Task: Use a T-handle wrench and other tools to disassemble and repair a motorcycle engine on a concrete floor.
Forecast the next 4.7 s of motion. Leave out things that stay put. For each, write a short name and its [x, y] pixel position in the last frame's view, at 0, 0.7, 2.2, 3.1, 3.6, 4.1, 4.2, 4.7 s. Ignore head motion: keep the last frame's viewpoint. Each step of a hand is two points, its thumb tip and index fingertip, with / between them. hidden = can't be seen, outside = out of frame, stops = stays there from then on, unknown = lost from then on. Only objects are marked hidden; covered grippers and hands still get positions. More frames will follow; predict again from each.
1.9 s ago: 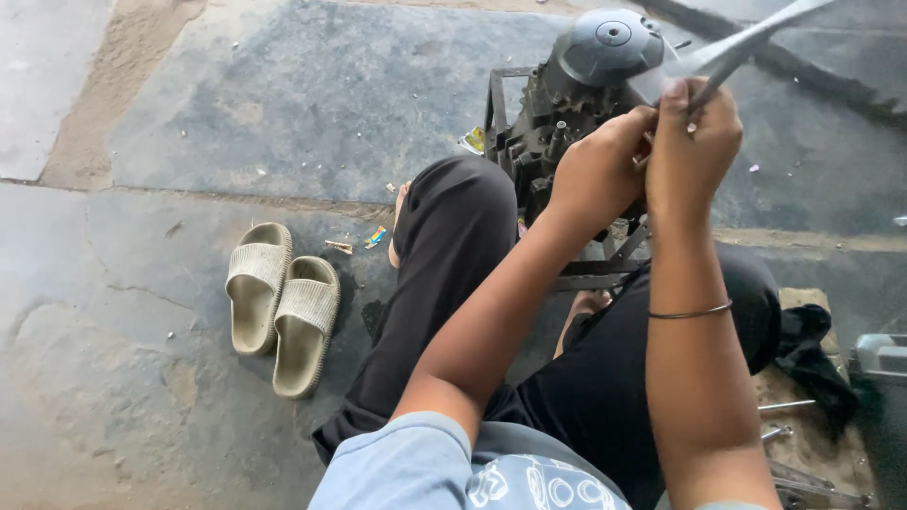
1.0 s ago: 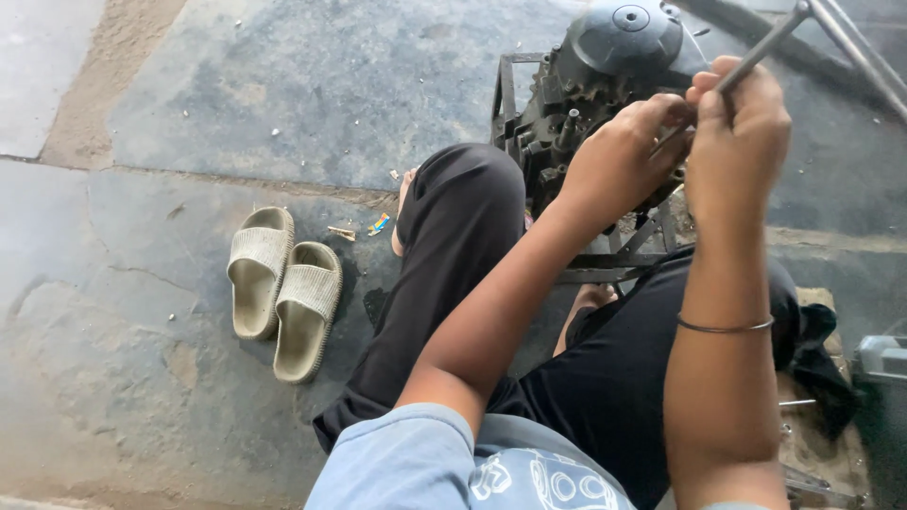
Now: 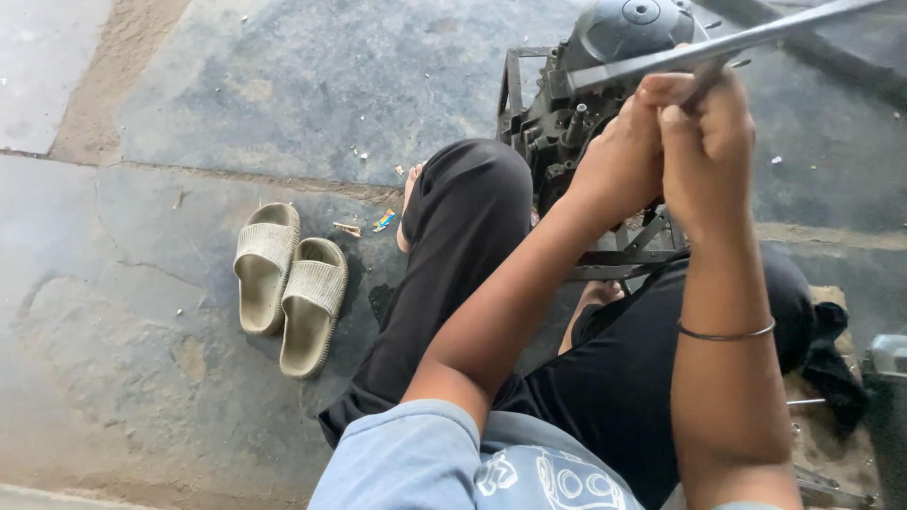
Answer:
metal T-handle wrench: [716, 60] [729, 90] [717, 75] [706, 91] [722, 118] [702, 78] [707, 96] [727, 102]
left hand: [675, 143]/[657, 91] [689, 140]/[663, 72] [682, 139]/[655, 74] [684, 125]/[647, 42] [688, 135]/[668, 63] [680, 131]/[661, 58] [690, 138]/[661, 68] [682, 151]/[673, 91]
right hand: [677, 102]/[685, 55] [682, 88]/[726, 73] [680, 88]/[684, 83] [652, 107]/[663, 99] [660, 105]/[724, 58] [669, 102]/[671, 101] [678, 96]/[691, 95] [664, 167]/[673, 97]

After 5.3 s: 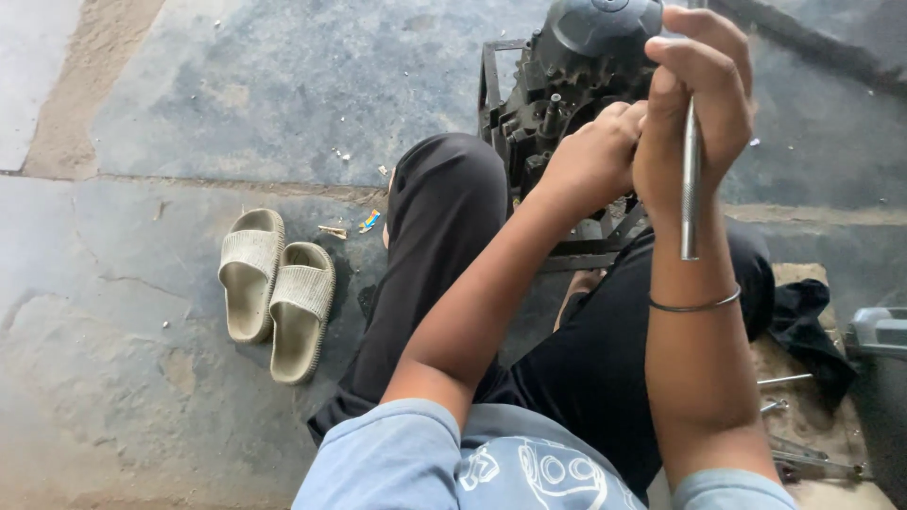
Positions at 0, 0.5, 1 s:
metal T-handle wrench: [692, 135] [668, 77] [733, 97]
left hand: [660, 152]/[656, 117] [659, 157]/[637, 115] [657, 146]/[635, 94]
right hand: [661, 73]/[654, 52] [646, 43]/[692, 66] [812, 15]/[824, 34]

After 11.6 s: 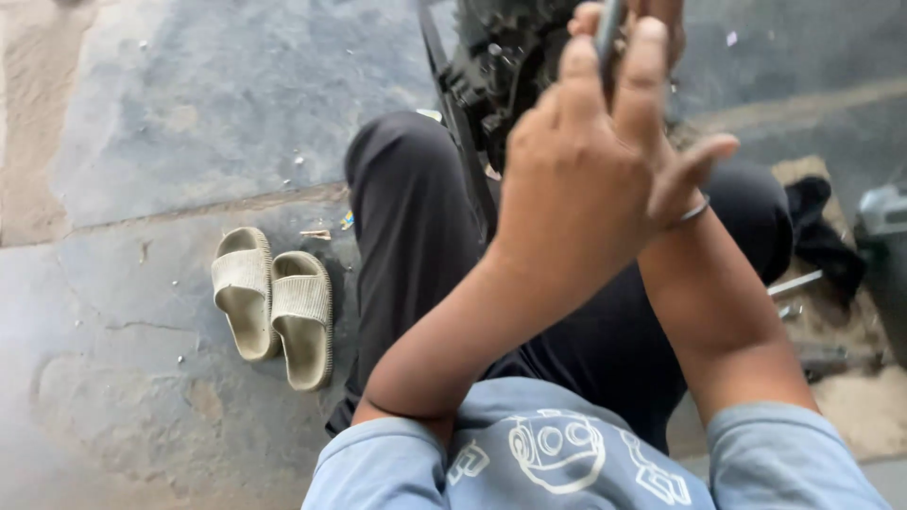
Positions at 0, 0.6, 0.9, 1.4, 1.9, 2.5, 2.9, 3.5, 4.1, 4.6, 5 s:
metal T-handle wrench: [609, 35] [581, 58] [576, 17] outside outside outside [564, 6] [556, 41] outside outside outside
left hand: [711, 148]/[626, 38] [565, 132]/[570, 100] [571, 117]/[570, 109] [563, 112]/[561, 101] [576, 118]/[580, 98] [563, 118]/[563, 89] [555, 117]/[548, 93] [549, 140]/[547, 122] [569, 117]/[562, 105] [563, 98]/[564, 81] [564, 116]/[554, 104]

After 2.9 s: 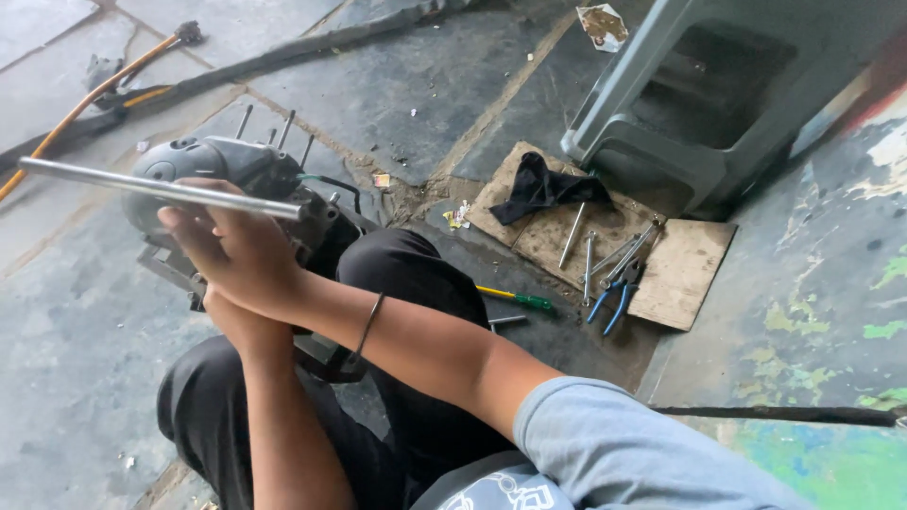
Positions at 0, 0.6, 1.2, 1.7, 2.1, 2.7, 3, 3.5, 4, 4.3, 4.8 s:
metal T-handle wrench: [167, 191] [183, 217] [130, 205] [115, 198] [121, 199] [143, 193] [201, 196] [198, 205] [179, 211] [185, 211] [138, 167]
left hand: [260, 250]/[240, 237] [265, 273]/[253, 260] [254, 252]/[244, 246] [233, 246]/[224, 233] [251, 253]/[238, 250] [246, 262]/[236, 251] [248, 258]/[231, 258] [249, 269]/[238, 265] [253, 266]/[246, 245] [264, 259]/[254, 256] [238, 252]/[216, 230]
right hand: [166, 221]/[171, 199] [188, 241]/[164, 227] [154, 248]/[159, 221] [158, 242]/[159, 217] [164, 244]/[162, 216] [167, 236]/[167, 226] [182, 229]/[189, 229] [174, 247]/[194, 231] [179, 250]/[199, 230] [178, 241]/[205, 238] [187, 219]/[201, 210]

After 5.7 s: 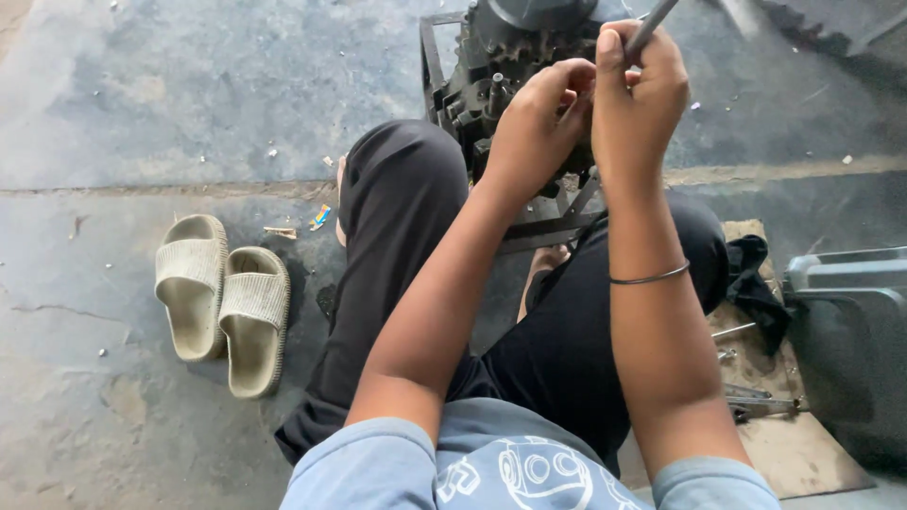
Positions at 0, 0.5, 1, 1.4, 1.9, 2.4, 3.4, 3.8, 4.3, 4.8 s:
metal T-handle wrench: [649, 25] outside outside [541, 1] [515, 24] [620, 227] [573, 53] [589, 72] [484, 39] [543, 32]
left hand: [592, 95]/[593, 64] [590, 104]/[570, 100] [574, 74]/[570, 36] [573, 92]/[574, 71] [574, 147]/[574, 117] [583, 163]/[576, 140] [569, 151]/[574, 135] [592, 131]/[610, 111] [565, 80]/[565, 79] [572, 116]/[572, 101]
right hand: [608, 33]/[607, 38] [592, 32]/[599, 30] [556, 69]/[562, 50] outside unknown

